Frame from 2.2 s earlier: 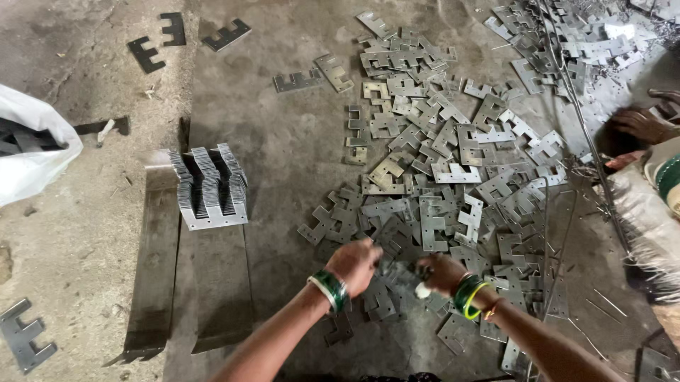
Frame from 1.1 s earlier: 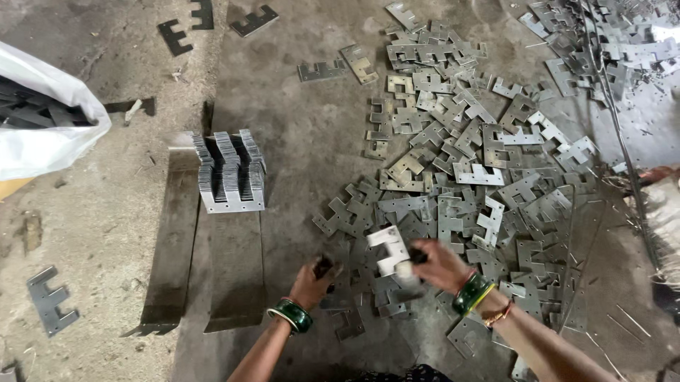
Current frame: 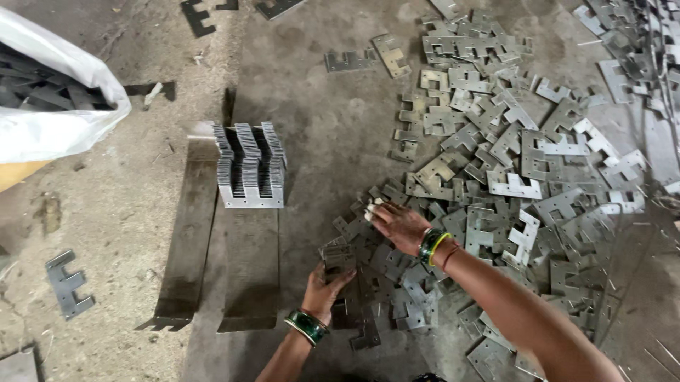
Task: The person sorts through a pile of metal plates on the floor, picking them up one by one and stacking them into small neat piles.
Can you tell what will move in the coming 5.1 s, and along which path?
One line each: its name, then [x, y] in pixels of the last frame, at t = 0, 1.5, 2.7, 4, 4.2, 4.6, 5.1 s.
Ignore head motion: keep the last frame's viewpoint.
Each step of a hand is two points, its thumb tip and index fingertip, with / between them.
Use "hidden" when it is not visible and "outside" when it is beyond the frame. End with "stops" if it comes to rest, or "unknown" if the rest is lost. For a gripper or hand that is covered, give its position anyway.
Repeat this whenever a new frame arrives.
bundle of E-shaped metal plates: [339, 265] [332, 281] [338, 290] [351, 295] stops
left hand: [351, 271]/[332, 257] [308, 253]/[320, 253] [307, 260]/[312, 265] [326, 264]/[338, 267] [326, 262]/[356, 268] [328, 262]/[349, 270] [324, 263]/[343, 267]
right hand: [391, 226]/[370, 212] [384, 250]/[374, 226] [414, 282]/[426, 243] [435, 249]/[413, 229] [433, 237]/[411, 211] [421, 241]/[408, 237] [434, 263]/[436, 235]

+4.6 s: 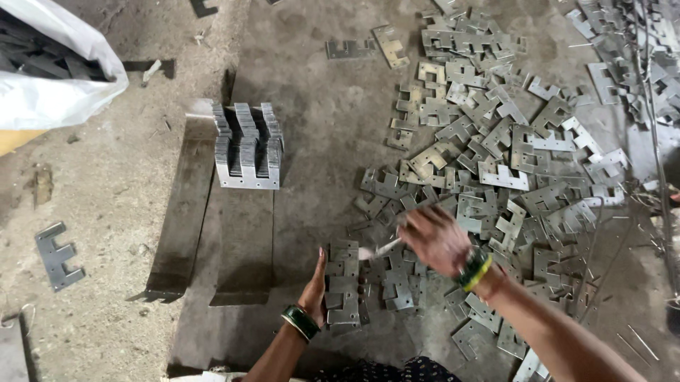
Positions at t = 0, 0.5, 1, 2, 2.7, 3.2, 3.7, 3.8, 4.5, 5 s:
bundle of E-shaped metal plates: [342, 283] [346, 285] [337, 285] [333, 279] [327, 281] stops
brass-tinted E-shaped metal plate: [427, 163] [427, 163] [427, 163] [407, 181] [372, 222] hidden hidden hidden hidden hidden
left hand: [321, 249]/[340, 259] [316, 250]/[335, 256] [312, 254]/[310, 247] [313, 262]/[318, 266] [309, 258]/[310, 261] [313, 259]/[316, 262] [307, 259]/[308, 260] [303, 257]/[303, 255] [311, 258]/[319, 255] [306, 252]/[329, 254]
right hand: [412, 231]/[400, 227] [424, 255]/[427, 228] [421, 220]/[402, 200] [412, 213]/[409, 195] [398, 208]/[383, 205] [399, 224]/[391, 203] [370, 235]/[362, 209] [370, 231]/[362, 209] [386, 249]/[382, 223] [381, 260]/[374, 242]

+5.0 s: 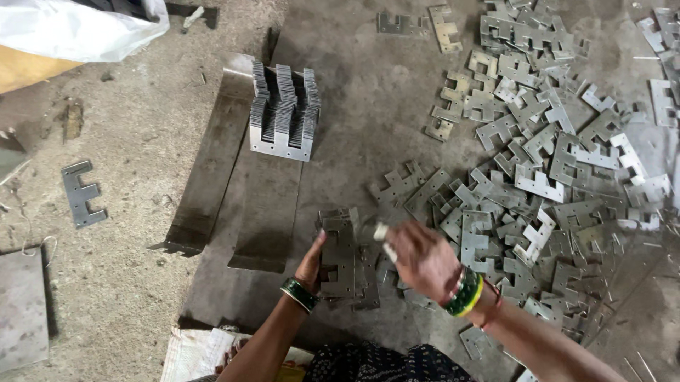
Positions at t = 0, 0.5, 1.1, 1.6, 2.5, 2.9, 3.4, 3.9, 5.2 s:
bundle of E-shaped metal plates: [339, 257] [344, 262] [351, 267] [348, 265] [337, 259] [350, 261] [379, 261] [362, 261] [391, 276]
left hand: [323, 229]/[343, 234] [327, 234]/[343, 237] [331, 239]/[352, 241] [324, 232]/[349, 235] [307, 230]/[332, 231] [340, 250]/[348, 242] [367, 284]/[365, 257] [332, 235]/[325, 216] [366, 287]/[375, 251]
right hand: [398, 249]/[394, 230] [412, 271]/[430, 242] [415, 280]/[412, 246] [415, 275]/[413, 242] [377, 267]/[382, 244] [372, 255]/[373, 232] [366, 283]/[399, 240] [366, 283]/[390, 248] [383, 290]/[410, 254]

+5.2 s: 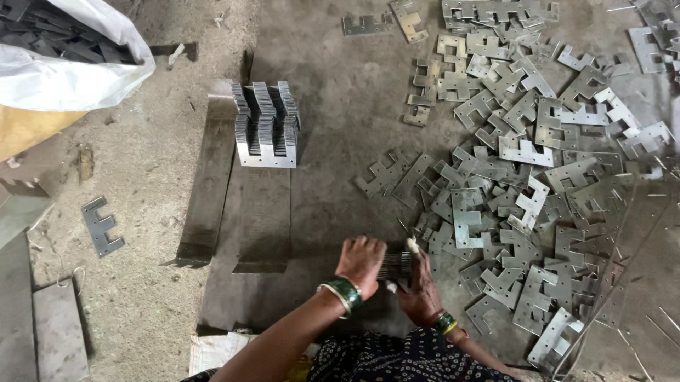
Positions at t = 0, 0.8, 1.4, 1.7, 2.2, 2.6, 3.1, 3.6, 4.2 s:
bundle of E-shaped metal plates: [391, 266] [259, 170] [261, 179] stops
shiny silver E-shaped plate: [528, 205] [528, 205] [528, 205] [528, 205] [528, 205] [528, 205] [528, 205] [548, 243] [492, 254]
light grey E-shaped metal plate: [555, 340] [555, 340] [555, 340] [555, 340] [592, 354] [618, 293] hidden hidden hidden
left hand: [374, 282]/[379, 247] [259, 196]/[251, 153] [373, 253]/[377, 223] [407, 333]/[415, 310] [414, 374]/[420, 363] [408, 362]/[413, 352] [415, 324]/[419, 301] [370, 182]/[359, 167] [370, 175]/[362, 165]
right hand: [392, 283]/[412, 244] [450, 300]/[472, 275] [557, 341]/[586, 345] [620, 368]/[630, 365] [571, 357]/[578, 355] [616, 312]/[623, 304] [507, 284]/[511, 278] [515, 282]/[511, 270] [538, 280]/[531, 260]

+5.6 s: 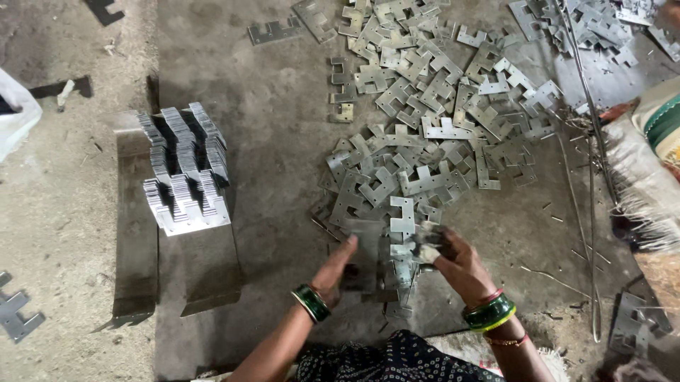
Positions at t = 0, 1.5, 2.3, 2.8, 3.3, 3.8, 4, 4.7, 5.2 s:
left hand: [353, 244]/[359, 241] [396, 260]/[393, 255] [379, 248]/[383, 244] [401, 265]/[407, 252] [410, 272]/[421, 268] [393, 262]/[403, 253] [376, 243]/[396, 244] [406, 266]/[412, 264] [407, 271]/[408, 273]
right hand: [430, 257]/[426, 230] [417, 267]/[423, 230] [437, 261]/[433, 228] [433, 265]/[427, 236] [434, 275]/[426, 246] [435, 277]/[425, 252] [437, 272]/[426, 254] [431, 282]/[421, 270] [422, 297]/[430, 274]

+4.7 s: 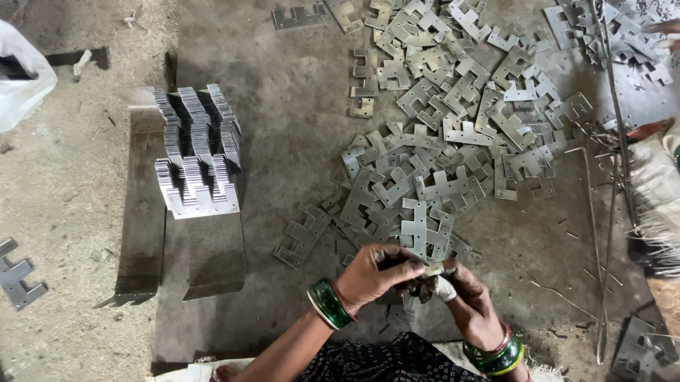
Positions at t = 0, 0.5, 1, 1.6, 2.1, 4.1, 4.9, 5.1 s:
left hand: [416, 270]/[422, 268] [417, 275]/[418, 277] [414, 295]/[419, 293] [415, 285]/[417, 281] [421, 295]/[421, 295] [44, 250]/[43, 202] outside [16, 235]/[18, 231]
right hand: [439, 288]/[430, 275] [430, 302]/[442, 281] [416, 315]/[415, 308] [432, 301]/[425, 289] [423, 315]/[425, 306] [452, 239]/[452, 232] [446, 240]/[447, 231] [450, 255]/[451, 243]

